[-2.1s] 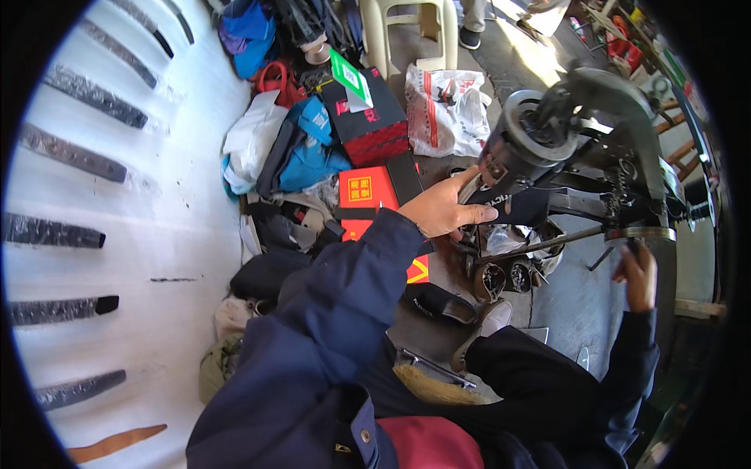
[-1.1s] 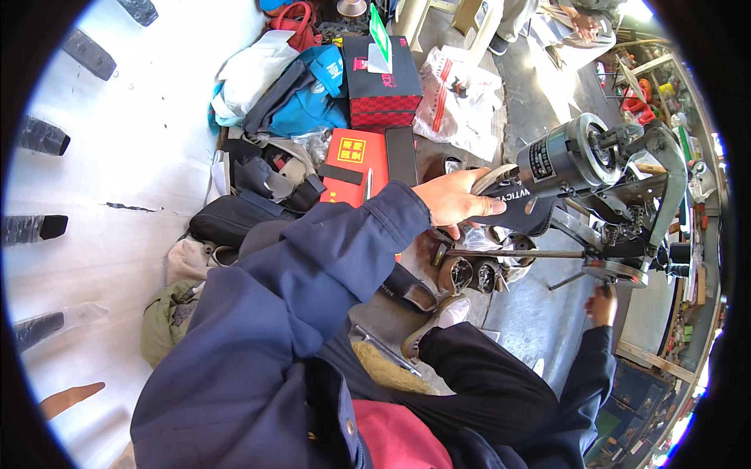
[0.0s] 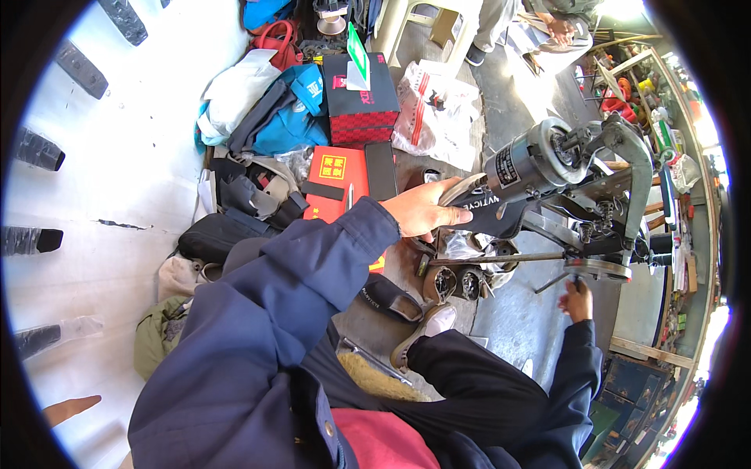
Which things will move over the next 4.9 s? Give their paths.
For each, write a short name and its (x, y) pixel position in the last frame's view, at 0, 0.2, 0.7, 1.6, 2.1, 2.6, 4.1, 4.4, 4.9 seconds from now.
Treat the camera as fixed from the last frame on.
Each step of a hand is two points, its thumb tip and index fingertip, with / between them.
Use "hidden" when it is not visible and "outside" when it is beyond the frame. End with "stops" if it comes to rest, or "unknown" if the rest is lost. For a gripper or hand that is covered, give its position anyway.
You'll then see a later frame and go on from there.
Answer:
black slip-on shoe with white lettering: (487, 211) (485, 212) (487, 212) (480, 211) (479, 211) (478, 210) (475, 206) stops
left hand: (477, 218)/(469, 188) (475, 218)/(467, 186) (488, 236)/(484, 143) (470, 218)/(469, 185) (470, 220)/(471, 181) (467, 221)/(468, 189) (463, 226)/(462, 175) (460, 227)/(455, 177) (452, 227)/(464, 176)
right hand: (569, 281)/(568, 286) (593, 278)/(588, 283) (556, 275)/(553, 283) (592, 284)/(590, 288) (605, 280)/(603, 284) (612, 282)/(608, 285) (612, 281)/(607, 283) (556, 280)/(555, 284) (571, 284)/(571, 287)

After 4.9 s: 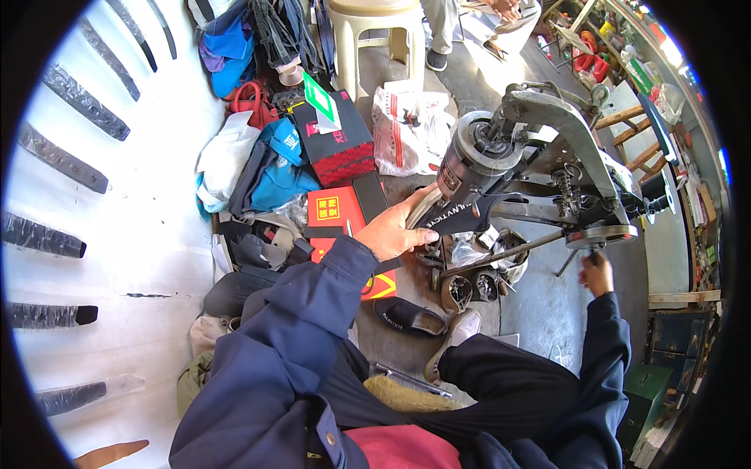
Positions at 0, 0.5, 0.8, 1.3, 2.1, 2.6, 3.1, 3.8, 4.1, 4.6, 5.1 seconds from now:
black slip-on shoe with white lettering: (452, 215) (451, 216) (449, 216) (453, 217) (456, 220) (461, 220) stops
left hand: (437, 239)/(439, 187) (441, 240)/(434, 188) (439, 242)/(435, 189) (448, 239)/(430, 169) (443, 211)/(441, 180) (452, 216)/(448, 183) (452, 212)/(454, 194) stops
right hand: (585, 258)/(586, 261) (614, 251)/(611, 252) (586, 250)/(583, 258) (578, 256)/(579, 259) (567, 256)/(567, 260) (605, 247)/(603, 251) (566, 256)/(567, 262) (572, 254)/(572, 258) (622, 245)/(621, 247) (559, 256)/(559, 261) (595, 248)/(593, 253)

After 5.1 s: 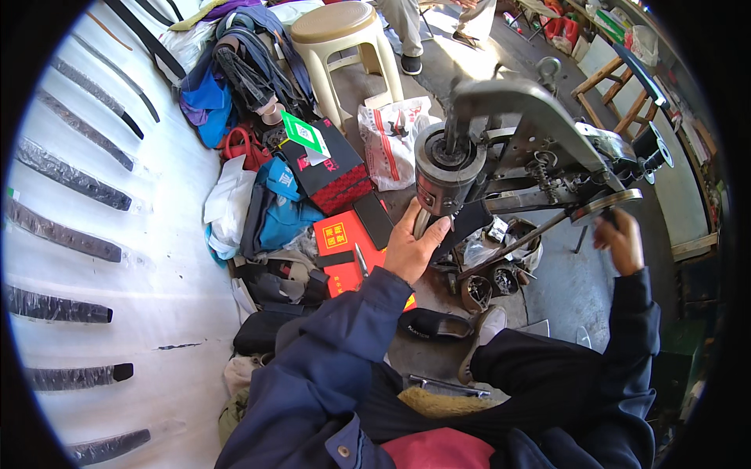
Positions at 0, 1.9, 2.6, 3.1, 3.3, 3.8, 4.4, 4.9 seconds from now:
right hand: (603, 220)/(602, 225) (582, 235)/(582, 236) (588, 231)/(589, 231) (629, 207)/(627, 210) (616, 218)/(615, 220) (629, 207)/(628, 214) (580, 229)/(580, 236) (605, 224)/(604, 227)

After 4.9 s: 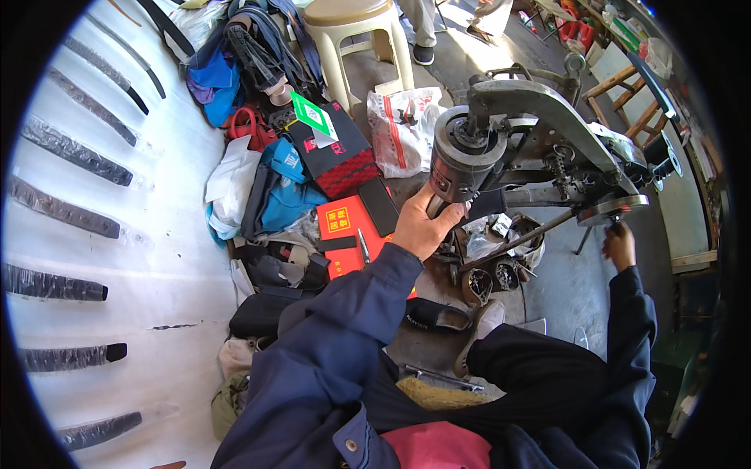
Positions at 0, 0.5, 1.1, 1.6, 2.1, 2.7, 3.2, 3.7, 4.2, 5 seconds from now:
left hand: (464, 209)/(461, 186) (468, 209)/(462, 190) (471, 205)/(464, 192) (462, 207)/(458, 189) (464, 208)/(460, 185) (466, 206)/(463, 189) (467, 207)/(464, 189) (466, 210)/(462, 194) (463, 206)/(455, 205) (434, 204)/(422, 193)
right hand: (608, 227)/(608, 230) (636, 213)/(634, 217) (628, 213)/(627, 221) (581, 233)/(582, 239) (623, 219)/(622, 223) (636, 212)/(635, 218) (604, 223)/(604, 231) (594, 233)/(596, 237) (632, 216)/(631, 218) (569, 236)/(571, 238)

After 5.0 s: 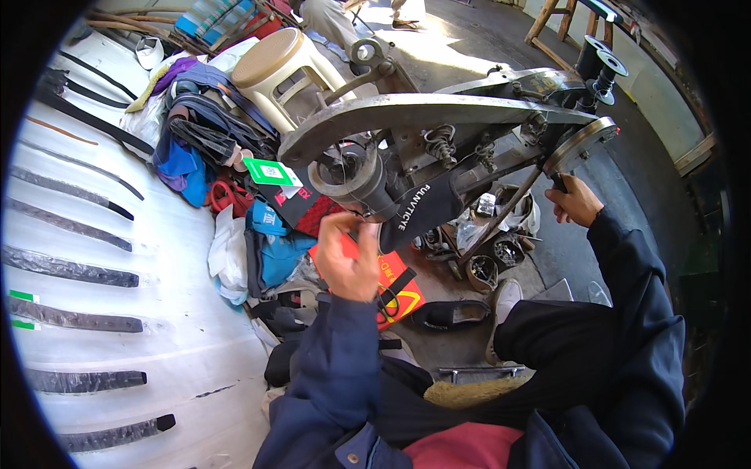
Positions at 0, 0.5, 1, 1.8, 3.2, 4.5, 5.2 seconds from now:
metal hand-crank wheel with black handle: (580, 147) (579, 146) (582, 147) (588, 143) (594, 136) (585, 143) (585, 144)
left hand: (380, 224)/(365, 217) (362, 234)/(348, 203) (390, 234)/(375, 181) (418, 227)/(413, 206) (419, 226)/(416, 203) (417, 221)/(403, 184) (415, 222)/(414, 201)
right hand: (550, 192)/(554, 192) (594, 150)/(593, 149) (556, 191)/(560, 192) (604, 147)/(608, 155) (582, 170)/(587, 176) (562, 180)/(569, 188) (568, 175)/(572, 181)

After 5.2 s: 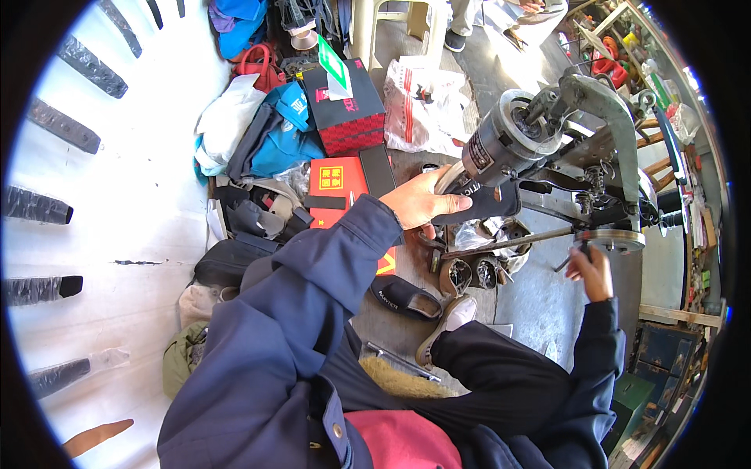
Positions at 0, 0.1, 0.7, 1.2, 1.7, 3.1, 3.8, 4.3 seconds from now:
left hand: (473, 201)/(471, 181) (474, 201)/(471, 182) (470, 206)/(469, 178) (467, 209)/(466, 180) (463, 208)/(463, 177) (455, 212)/(457, 172) stops
right hand: (582, 250)/(580, 257) (610, 248)/(607, 253) (609, 249)/(605, 256) (573, 254)/(573, 261) (586, 255)/(585, 259) (571, 254)/(572, 260) (571, 254)/(572, 260) (606, 254)/(605, 256)

